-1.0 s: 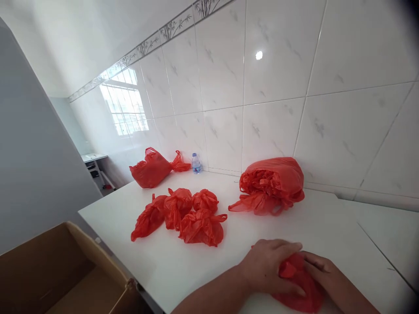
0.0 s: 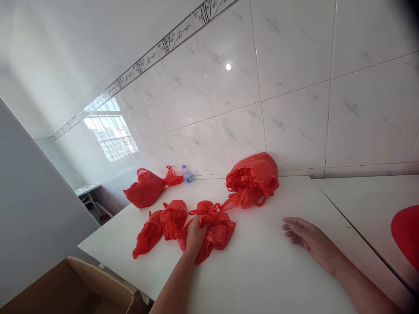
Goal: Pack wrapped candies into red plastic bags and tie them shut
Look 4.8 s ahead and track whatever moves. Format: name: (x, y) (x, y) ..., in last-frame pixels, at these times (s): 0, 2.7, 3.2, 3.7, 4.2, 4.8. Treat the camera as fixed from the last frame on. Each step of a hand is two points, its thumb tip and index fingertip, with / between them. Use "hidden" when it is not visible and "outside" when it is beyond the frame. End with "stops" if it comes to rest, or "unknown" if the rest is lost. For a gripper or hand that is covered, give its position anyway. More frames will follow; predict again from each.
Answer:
thin red plastic bag with handles: hidden hidden hidden (250, 196) (251, 196) (266, 199)
right hand: (289, 223)/(284, 221) (280, 238)/(277, 238) (280, 239)/(275, 240) (278, 228)/(273, 226) (258, 211)/(257, 197) (273, 215)/(267, 215)

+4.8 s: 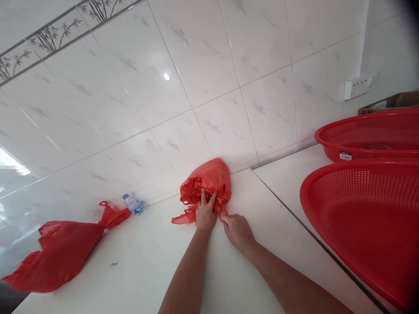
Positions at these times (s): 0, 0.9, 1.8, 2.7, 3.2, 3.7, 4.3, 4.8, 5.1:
thin red plastic bag with handles: (219, 208) (240, 223) (232, 232) (233, 244) (229, 258) (224, 272) (231, 264) (239, 268) (240, 268)
left hand: (211, 208)/(215, 192) (220, 218)/(218, 206) (222, 245)/(222, 257) (172, 245)/(178, 251) outside (207, 290)/(205, 276) (221, 257)/(216, 233) (225, 289)/(229, 252) (228, 284)/(231, 252)
right hand: (228, 222)/(223, 224) (263, 219)/(269, 239) (250, 234)/(245, 229) (251, 240)/(255, 243) unknown

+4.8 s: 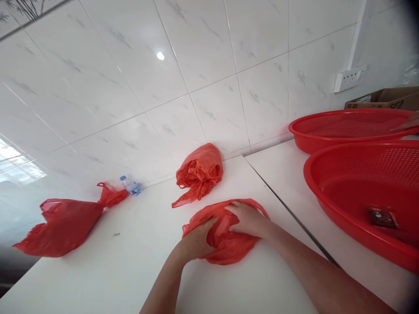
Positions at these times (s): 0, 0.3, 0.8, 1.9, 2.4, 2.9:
thin red plastic bag with handles: (225, 231) (225, 231) (228, 224) (220, 221) hidden hidden
large red plastic colander: (370, 199) (370, 199) (370, 199) (370, 199) outside (392, 217)
left hand: (212, 246)/(217, 220) (214, 241)/(219, 219) (203, 216)/(202, 207) (192, 213)/(190, 210) unknown
right hand: (230, 228)/(224, 211) (232, 227)/(226, 208) (237, 208)/(224, 202) (378, 236)/(380, 215) (387, 280)/(357, 249) (380, 247)/(359, 224)

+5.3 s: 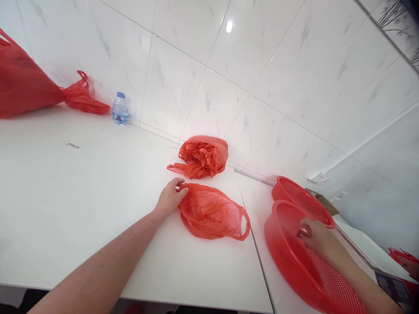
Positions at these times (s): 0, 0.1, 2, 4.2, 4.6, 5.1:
dark square wrapped candy: hidden hidden (296, 228) (219, 206) stops

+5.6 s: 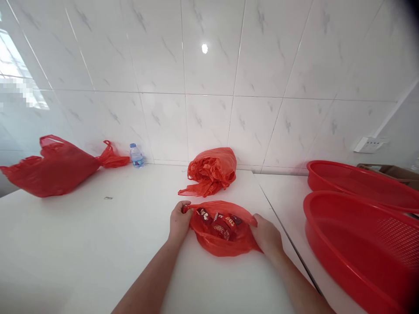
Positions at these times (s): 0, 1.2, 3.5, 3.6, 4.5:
thin red plastic bag with handles: (223, 229) (223, 220) hidden (229, 220) (232, 215)
red wrapped candy: (221, 229) (226, 223) hidden hidden hidden
dark red and white wrapped candy: (203, 214) (212, 210) hidden hidden hidden
dark square wrapped candy: (234, 220) (235, 209) hidden hidden hidden
left hand: (194, 208)/(192, 204) (200, 203)/(204, 202) (98, 306)/(95, 276) (130, 283)/(129, 255) (188, 189)/(188, 189)
right hand: (251, 220)/(254, 228) (250, 208)/(249, 209) unknown

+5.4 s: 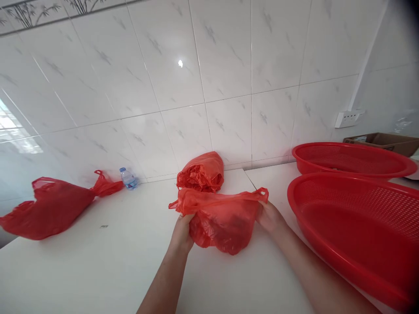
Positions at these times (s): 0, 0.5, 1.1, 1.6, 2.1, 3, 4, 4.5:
thin red plastic bag with handles: (223, 221) (217, 243) (222, 253) (223, 253) (223, 254) (224, 246) (226, 218) (217, 225)
left hand: (197, 209)/(198, 206) (198, 215)/(203, 223) (212, 226)/(212, 220) (214, 224)/(216, 228) (211, 223)/(212, 228) (212, 228)/(213, 230) (201, 219)/(201, 225) (224, 242)/(214, 211)
right hand: (254, 194)/(248, 194) (229, 211)/(231, 216) (217, 224)/(222, 227) (219, 219)/(218, 224) (219, 225)/(217, 220) (227, 214)/(223, 212) (252, 200)/(250, 197) (224, 218)/(226, 226)

